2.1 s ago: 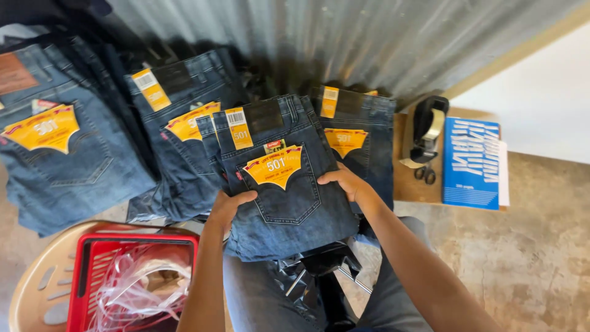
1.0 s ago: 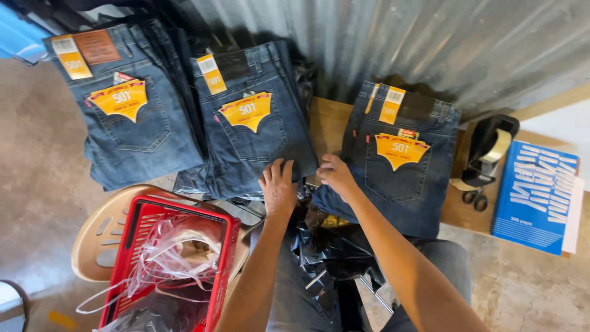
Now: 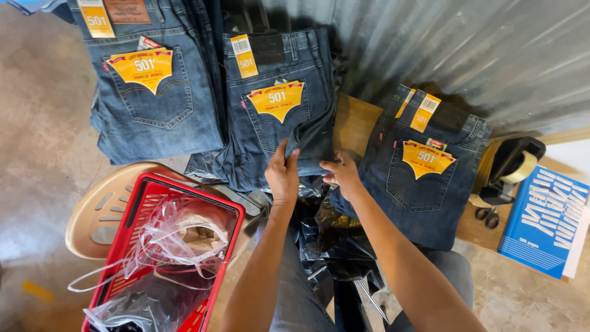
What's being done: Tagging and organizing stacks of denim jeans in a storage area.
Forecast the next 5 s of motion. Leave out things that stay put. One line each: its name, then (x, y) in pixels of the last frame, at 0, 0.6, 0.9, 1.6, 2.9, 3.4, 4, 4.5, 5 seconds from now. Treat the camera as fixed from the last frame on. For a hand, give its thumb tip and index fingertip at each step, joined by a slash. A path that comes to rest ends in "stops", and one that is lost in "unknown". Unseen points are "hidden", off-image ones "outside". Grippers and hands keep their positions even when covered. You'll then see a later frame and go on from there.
folded dark jeans with black patch: (279, 109) (293, 139) (308, 152) (429, 176) (424, 172) (424, 172) (424, 172) hidden hidden
folded dark jeans with black patch: hidden (265, 52) (265, 52) (265, 52) (288, 118) (294, 127) (309, 146) (455, 172) (438, 171)
left hand: (296, 151)/(286, 140) (272, 157)/(240, 146) (289, 172)/(280, 160) (382, 183)/(377, 163) (311, 174)/(293, 153) (272, 151)/(239, 152) (290, 176)/(283, 168) (408, 189)/(407, 172) (390, 188)/(378, 153)
right hand: (321, 163)/(327, 155) (331, 157)/(336, 135) (353, 171)/(358, 142) (454, 203)/(474, 184) (336, 163)/(336, 155) (333, 137)/(344, 132) (354, 169)/(359, 132) (478, 221)/(489, 190) (451, 202)/(492, 174)

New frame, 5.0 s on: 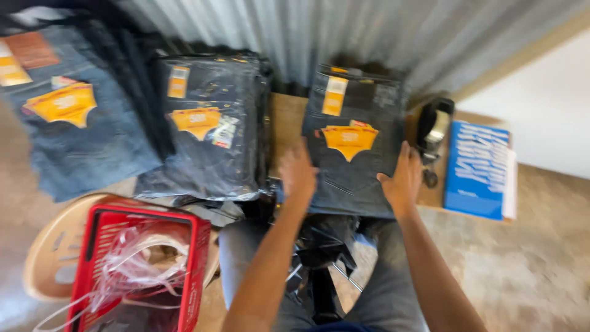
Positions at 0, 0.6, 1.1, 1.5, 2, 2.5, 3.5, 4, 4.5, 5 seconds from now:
folded blue jeans with brown patch: (74, 111) (74, 111) (74, 111) (74, 111) (74, 111) (74, 111) (77, 97) (93, 130) (113, 130) (192, 126)
left hand: (320, 170)/(302, 139) (340, 176)/(343, 141) (341, 176)/(340, 144) (332, 180)/(336, 143) (335, 191)/(334, 152) (226, 174)/(225, 168) (144, 151)/(153, 148) (131, 175)/(103, 177) (124, 177)/(149, 172) (172, 146)/(177, 132)
right hand: (378, 173)/(406, 141) (357, 183)/(381, 135) (355, 184)/(379, 136) (351, 183)/(375, 138) (354, 184)/(376, 139) (253, 170)/(247, 167) (152, 149)/(162, 142) (190, 159)/(196, 162) (209, 143)/(206, 143) (275, 151)/(274, 138)

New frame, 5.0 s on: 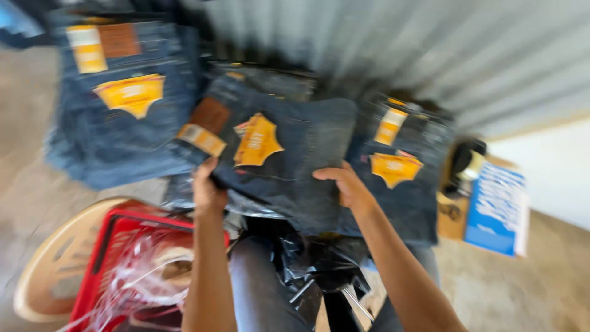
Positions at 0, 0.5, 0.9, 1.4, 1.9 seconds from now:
folded blue jeans with brown patch: (275, 148) (443, 174) (429, 174) (411, 173) (411, 173)
left hand: (216, 161)/(217, 146) (354, 200)/(337, 171) (354, 188)/(336, 182) (232, 187)/(212, 185) (190, 168)/(188, 168)
right hand: (320, 174)/(316, 161) (449, 196)/(444, 175) (444, 176)/(467, 157) (255, 200)/(254, 183) (248, 194)/(247, 180)

